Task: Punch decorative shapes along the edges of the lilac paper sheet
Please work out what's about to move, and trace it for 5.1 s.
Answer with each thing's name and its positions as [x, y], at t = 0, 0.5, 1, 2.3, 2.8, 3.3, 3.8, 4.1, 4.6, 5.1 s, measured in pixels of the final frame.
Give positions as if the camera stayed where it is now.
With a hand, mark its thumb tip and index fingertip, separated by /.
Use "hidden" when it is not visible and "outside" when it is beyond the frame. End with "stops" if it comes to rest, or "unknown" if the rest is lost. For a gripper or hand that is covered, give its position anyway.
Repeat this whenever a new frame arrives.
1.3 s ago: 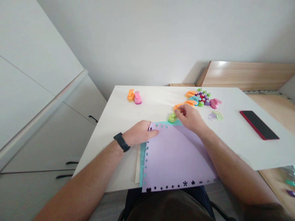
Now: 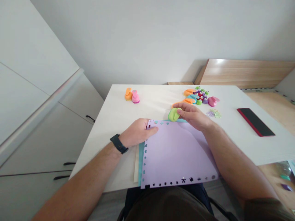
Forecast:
lime green craft punch: [174, 115] [174, 115] [174, 115] [174, 122] [172, 124] [173, 123] stops
right hand: [178, 110]/[173, 107] [178, 111]/[174, 107] [178, 111]/[174, 108] [176, 121]/[170, 115] [173, 124]/[168, 118] [173, 122]/[169, 117] stops

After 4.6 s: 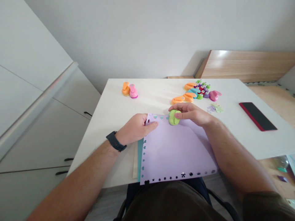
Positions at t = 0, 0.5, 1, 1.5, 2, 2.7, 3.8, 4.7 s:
lime green craft punch: [174, 117] [174, 118] [173, 118] [173, 119] [173, 118] [174, 116] [176, 104] [178, 105]
right hand: [174, 116]/[169, 111] [174, 116]/[169, 111] [173, 116]/[169, 113] [173, 118]/[169, 113] [173, 118]/[169, 113] [173, 116]/[170, 111] [181, 98]/[177, 97] [183, 95]/[177, 102]

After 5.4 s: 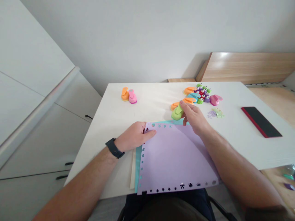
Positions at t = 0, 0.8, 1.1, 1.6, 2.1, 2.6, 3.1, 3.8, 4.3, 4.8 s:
lime green craft punch: [177, 112] [176, 115] [176, 115] [174, 116] [176, 115] [200, 114] [216, 109] [218, 110] [217, 109] [214, 109]
lilac paper sheet: [175, 156] [175, 155] [176, 157] [175, 154] [175, 155] [178, 157] [179, 157] [180, 158] stops
left hand: [157, 133]/[153, 137] [157, 132]/[155, 136] [158, 134]/[156, 136] [158, 131]/[156, 136] [156, 131]/[150, 137] [155, 132]/[151, 138] [156, 133]/[154, 137] [157, 136]/[156, 137] [158, 139]/[155, 139] [157, 136]/[156, 136]
right hand: [181, 101]/[178, 112] [179, 104]/[177, 114] [178, 104]/[177, 114] [176, 105]/[176, 116] [177, 105]/[177, 115] [204, 104]/[200, 113] [223, 101]/[217, 110] [229, 101]/[220, 110] [228, 100]/[220, 108] [226, 100]/[217, 107]

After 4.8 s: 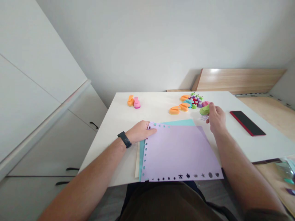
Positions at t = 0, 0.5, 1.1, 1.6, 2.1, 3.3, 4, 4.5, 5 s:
lime green craft punch: [205, 110] [202, 112] [200, 112] [201, 112] [198, 113] [169, 100] [167, 103] stops
lilac paper sheet: [179, 151] [180, 151] [180, 151] [178, 151] [179, 150] [177, 151] [177, 151] [175, 153] [173, 153]
right hand: [212, 103]/[207, 110] [208, 104]/[205, 110] [206, 104]/[203, 109] [208, 104]/[203, 109] [203, 106]/[200, 110] [168, 96]/[172, 97] [167, 95]/[170, 94] [141, 105]/[140, 97] [134, 101]/[139, 99]

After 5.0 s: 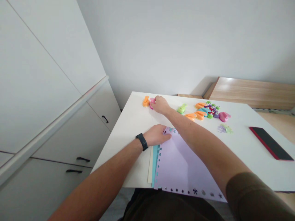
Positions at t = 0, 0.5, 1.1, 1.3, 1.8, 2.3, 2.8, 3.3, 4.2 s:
pink craft punch: [152, 103] [162, 105] [195, 119] [197, 121] [200, 121] [199, 121] [196, 120] [194, 121] [193, 128]
lilac paper sheet: [189, 163] [192, 163] [192, 161] [192, 161] [192, 157] [193, 153] stops
left hand: [171, 136]/[170, 139] [171, 136]/[170, 139] [173, 135]/[170, 137] [174, 135]/[171, 138] [172, 132]/[168, 135] [173, 130]/[167, 134] stops
right hand: [150, 102]/[155, 101] [163, 108]/[167, 106] [202, 121]/[202, 119] [203, 124]/[201, 115] [203, 126]/[201, 115] [202, 124]/[199, 116] [199, 124]/[197, 115] [197, 125]/[194, 115] [197, 130]/[190, 120]

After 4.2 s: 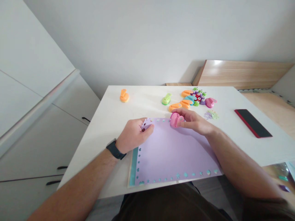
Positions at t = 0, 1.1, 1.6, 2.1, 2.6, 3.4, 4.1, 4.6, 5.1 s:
pink craft punch: [176, 120] [173, 122] [172, 123] [172, 123] [172, 123] [173, 120] [185, 112] [193, 109] [194, 107]
right hand: [178, 123]/[172, 113] [172, 115]/[172, 119] [173, 114]/[173, 120] [173, 114]/[172, 119] [172, 113]/[170, 118] [175, 112]/[171, 116] [190, 105]/[183, 107] [198, 103]/[193, 103] [196, 104]/[195, 103]

